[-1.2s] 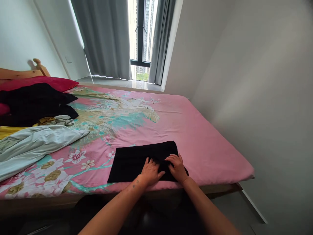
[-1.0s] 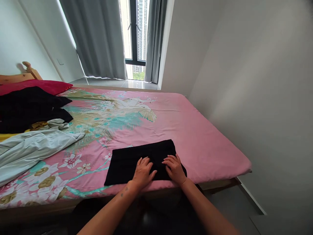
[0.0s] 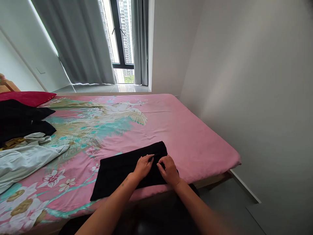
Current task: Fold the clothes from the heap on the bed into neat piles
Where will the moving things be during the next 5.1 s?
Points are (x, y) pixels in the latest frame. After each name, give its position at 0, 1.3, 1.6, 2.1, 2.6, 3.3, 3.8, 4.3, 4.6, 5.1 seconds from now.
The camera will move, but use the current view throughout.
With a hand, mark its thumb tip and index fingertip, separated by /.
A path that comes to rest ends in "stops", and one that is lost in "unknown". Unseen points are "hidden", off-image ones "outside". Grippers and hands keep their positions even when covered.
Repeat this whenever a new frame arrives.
black garment: (133, 170) (134, 170) (134, 170) (132, 174) (132, 174) (132, 174) (134, 175) (139, 168) (156, 164) (157, 163)
left hand: (153, 158)/(155, 155) (151, 167)/(156, 159) (150, 170)/(157, 161) (151, 172)/(158, 162) (146, 180)/(151, 175) (98, 181)/(95, 182) (104, 175)/(102, 181) (109, 161)/(110, 162) (146, 149)/(143, 148) (162, 152)/(160, 151)
right hand: (158, 164)/(157, 163) (165, 144)/(161, 142) (165, 143)/(161, 142) (151, 152)/(152, 146) (146, 155)/(143, 153) (134, 176)/(135, 164) (167, 156)/(168, 150) (184, 154)/(184, 150) (185, 153)/(185, 149) (186, 153)/(185, 151)

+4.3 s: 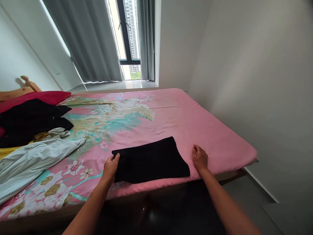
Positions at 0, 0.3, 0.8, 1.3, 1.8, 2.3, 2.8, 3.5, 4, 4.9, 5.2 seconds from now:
black garment: (149, 161) (166, 158) (166, 157) (166, 159) (166, 159) (166, 159) (166, 159) (163, 164) (164, 167) (144, 151) (144, 159)
left hand: (121, 153)/(122, 155) (156, 144)/(153, 143) (172, 147)/(169, 146) (171, 154)/(173, 148) (177, 160)/(172, 144) (170, 156)/(162, 143) (157, 164)/(148, 151) (152, 177)/(146, 174) (151, 177)/(148, 178) (127, 176)/(134, 170) (125, 185)/(132, 178)
right hand: (194, 149)/(194, 146) (196, 148)/(196, 145) (197, 149)/(195, 146) (196, 149)/(194, 147) (196, 150)/(193, 148) (195, 151)/(193, 149) (195, 152)/(193, 150) (150, 149)/(140, 149) (147, 151)/(143, 152) (167, 161)/(162, 160) (170, 166)/(165, 166)

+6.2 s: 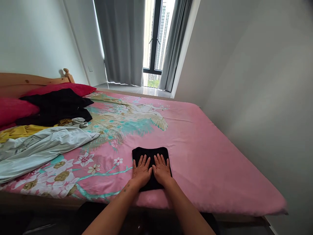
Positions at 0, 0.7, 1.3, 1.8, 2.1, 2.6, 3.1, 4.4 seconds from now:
black garment: (152, 168) (152, 168) (152, 168) (152, 168) (152, 168) (152, 168) (152, 168) (151, 181)
left hand: (151, 167)/(150, 157) (153, 164)/(149, 154) (151, 162)/(147, 152) (149, 158)/(143, 150) (149, 156)/(143, 149) unknown
right hand: (153, 165)/(155, 156) (155, 161)/(158, 153) (155, 160)/(159, 152) (156, 156)/(161, 149) (156, 154)/(162, 148) unknown

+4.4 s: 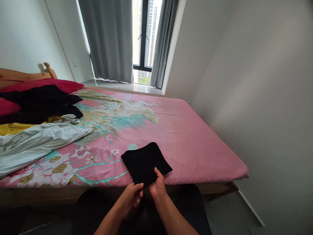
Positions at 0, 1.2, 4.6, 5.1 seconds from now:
black garment: (146, 164) (199, 149) (204, 152) (207, 155)
left hand: (144, 181)/(141, 186) (128, 167)/(126, 166) unknown
right hand: (155, 166)/(149, 164) (209, 161)/(208, 159) (218, 151)/(217, 150) (201, 154)/(205, 150)

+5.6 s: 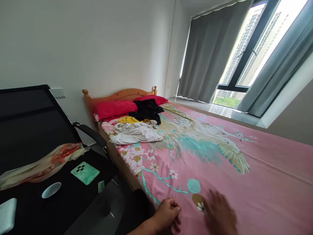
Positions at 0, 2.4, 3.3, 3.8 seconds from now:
white T-shirt: (137, 134) outside outside outside
left hand: (185, 208)/(180, 210) (145, 173)/(145, 172) (144, 208)/(144, 197) (165, 162)/(162, 151)

